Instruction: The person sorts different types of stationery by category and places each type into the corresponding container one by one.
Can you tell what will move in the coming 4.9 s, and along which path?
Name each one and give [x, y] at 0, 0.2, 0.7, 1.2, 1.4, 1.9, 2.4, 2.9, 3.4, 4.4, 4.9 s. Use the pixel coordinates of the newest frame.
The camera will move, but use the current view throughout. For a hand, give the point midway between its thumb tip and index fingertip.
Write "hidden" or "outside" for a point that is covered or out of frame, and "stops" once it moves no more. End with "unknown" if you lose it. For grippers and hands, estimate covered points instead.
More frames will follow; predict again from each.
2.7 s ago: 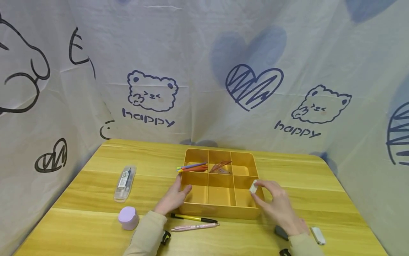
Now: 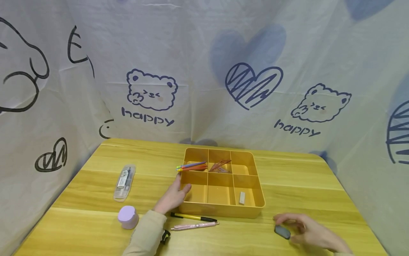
gray eraser: [282, 232] [282, 232] [282, 231] [282, 232] [282, 232] [281, 218] [278, 192] [253, 187] [248, 190] [251, 199] [251, 199]
right hand: [277, 226] [278, 228] [275, 228] [271, 228] [272, 228] [272, 213] [271, 188] [246, 182] [240, 190] [301, 220] [306, 225]

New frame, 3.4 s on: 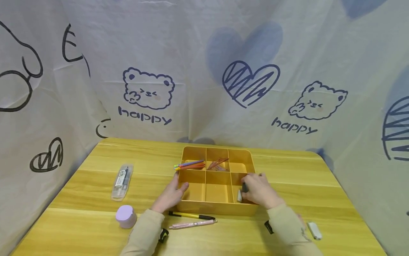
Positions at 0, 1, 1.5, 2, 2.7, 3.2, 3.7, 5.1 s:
gray eraser: [245, 188] [249, 197] stops
white eraser in a sleeve: [314, 230] [314, 230] [315, 230] [308, 220] [298, 207] [278, 192] [262, 185] [240, 187]
right hand: [238, 188] [298, 217] [303, 222] unknown

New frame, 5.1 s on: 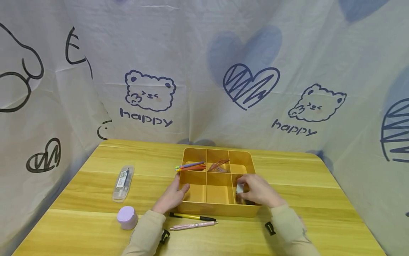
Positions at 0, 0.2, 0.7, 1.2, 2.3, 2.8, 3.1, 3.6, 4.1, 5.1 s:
pink eraser: [304, 225] [304, 225] [304, 225] [304, 225] [304, 225] [299, 222] [296, 220] [280, 197] [254, 187] [239, 194]
right hand: [234, 188] [234, 189] [233, 191] [234, 182] [283, 215] [285, 212] [284, 210] [272, 192] [247, 182] [234, 192]

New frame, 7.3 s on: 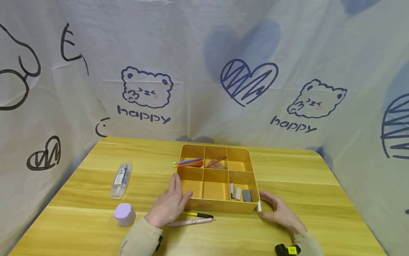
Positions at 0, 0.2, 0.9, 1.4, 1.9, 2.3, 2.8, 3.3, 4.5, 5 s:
thin white eraser: [259, 206] [261, 205] [262, 198] [256, 180] [243, 186] stops
left hand: [184, 179] [184, 180] [185, 180] [184, 180] [184, 180] [184, 180] [184, 180] [185, 180] [182, 209] [179, 211]
right hand: [252, 199] [254, 199] [258, 193] [252, 178] [239, 182] [237, 182] [238, 176] stops

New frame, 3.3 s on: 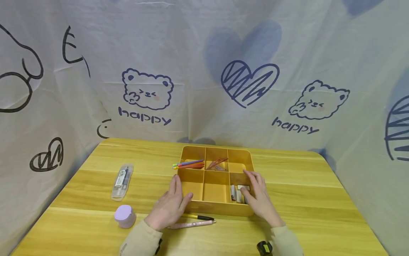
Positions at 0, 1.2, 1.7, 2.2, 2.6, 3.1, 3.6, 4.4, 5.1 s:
yellow and black pen: [191, 217] [191, 217] [191, 216] [191, 217] [192, 217] [195, 215] [199, 207] [197, 180] [199, 177]
left hand: [185, 182] [182, 211] [179, 213] [180, 211] [181, 213] [183, 213] [189, 209] [192, 190] [189, 177]

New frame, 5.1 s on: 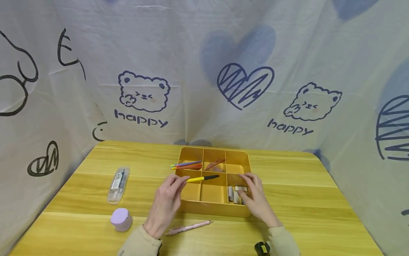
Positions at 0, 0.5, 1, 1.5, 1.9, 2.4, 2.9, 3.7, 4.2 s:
yellow and black pen: [196, 179] [196, 185] [204, 191] [206, 197] [206, 197] [209, 194] stops
left hand: [186, 179] [193, 186] [195, 191] [196, 194] [202, 198] [185, 218] [176, 222] stops

